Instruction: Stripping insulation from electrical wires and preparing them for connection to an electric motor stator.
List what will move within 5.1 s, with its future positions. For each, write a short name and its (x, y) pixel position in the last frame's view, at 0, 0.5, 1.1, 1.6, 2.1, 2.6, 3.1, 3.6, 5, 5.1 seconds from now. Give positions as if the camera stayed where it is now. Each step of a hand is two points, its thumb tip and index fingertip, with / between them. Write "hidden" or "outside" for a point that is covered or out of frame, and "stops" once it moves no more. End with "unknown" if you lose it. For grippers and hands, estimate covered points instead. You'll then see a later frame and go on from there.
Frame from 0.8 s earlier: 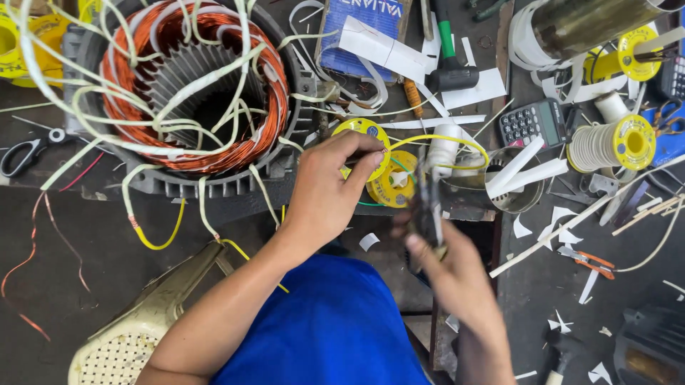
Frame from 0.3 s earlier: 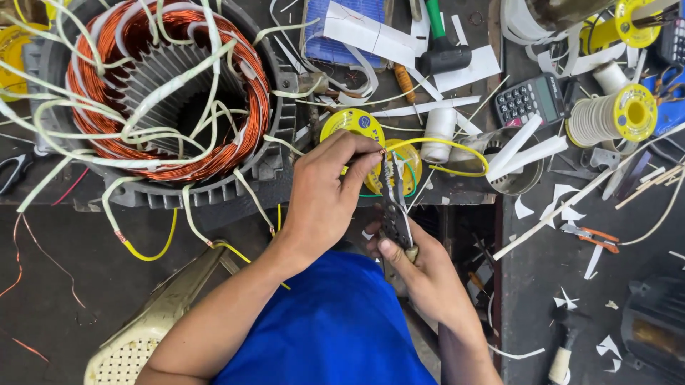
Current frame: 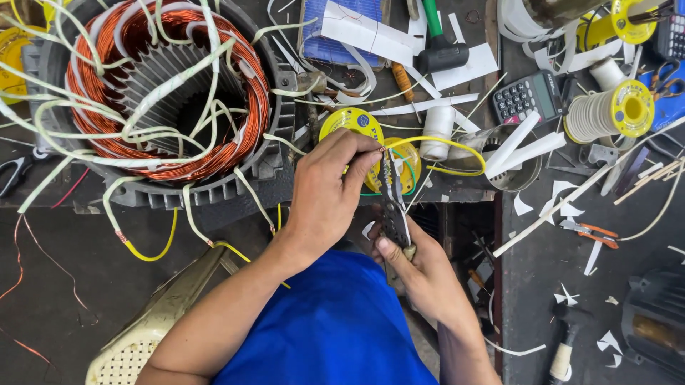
metal wire stripper pliers: (394, 210) (388, 212) (382, 207) (380, 200) (388, 159) (369, 128) (362, 121) (312, 159) hidden hidden
yellow lead wire joined to a white sleeve: (462, 147) (463, 159) (482, 168) (477, 168) (428, 216) (326, 226) stops
thin copper wire strands: (19, 267) (19, 267) (19, 267) (19, 267) (19, 267) (19, 267) (19, 267) (19, 267) outside outside
left hand: (377, 151)/(376, 152) (373, 153)/(374, 153) (376, 155)/(378, 158) (369, 155)/(371, 163) (379, 194)/(383, 191) (384, 328)/(386, 294) unknown
right hand: (379, 240)/(370, 232) (374, 238)/(371, 235) (365, 234)/(364, 237) (363, 216)/(365, 216) (386, 182)/(395, 149) (371, 153)/(382, 121) (364, 132)/(368, 101) (333, 201)/(338, 166) (73, 270)/(76, 278) (80, 273)/(74, 267)

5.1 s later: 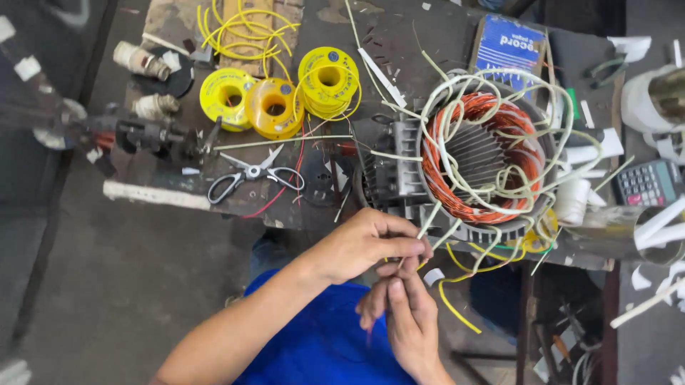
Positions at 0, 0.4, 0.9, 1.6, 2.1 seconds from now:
thin copper wire strands: (380, 299) (342, 283) (313, 270) (332, 248) (332, 248)
short cut yellow wire: hidden hidden hidden (276, 15) (177, 80)
left hand: (423, 251)/(429, 258) (409, 232)/(394, 247) (236, 97)/(239, 106) (272, 26)/(268, 20) (82, 32)/(100, 52)
right hand: (397, 282)/(382, 277) (358, 269)/(354, 257) (365, 303)/(365, 293) (471, 315)/(472, 316) (524, 215)/(529, 196)

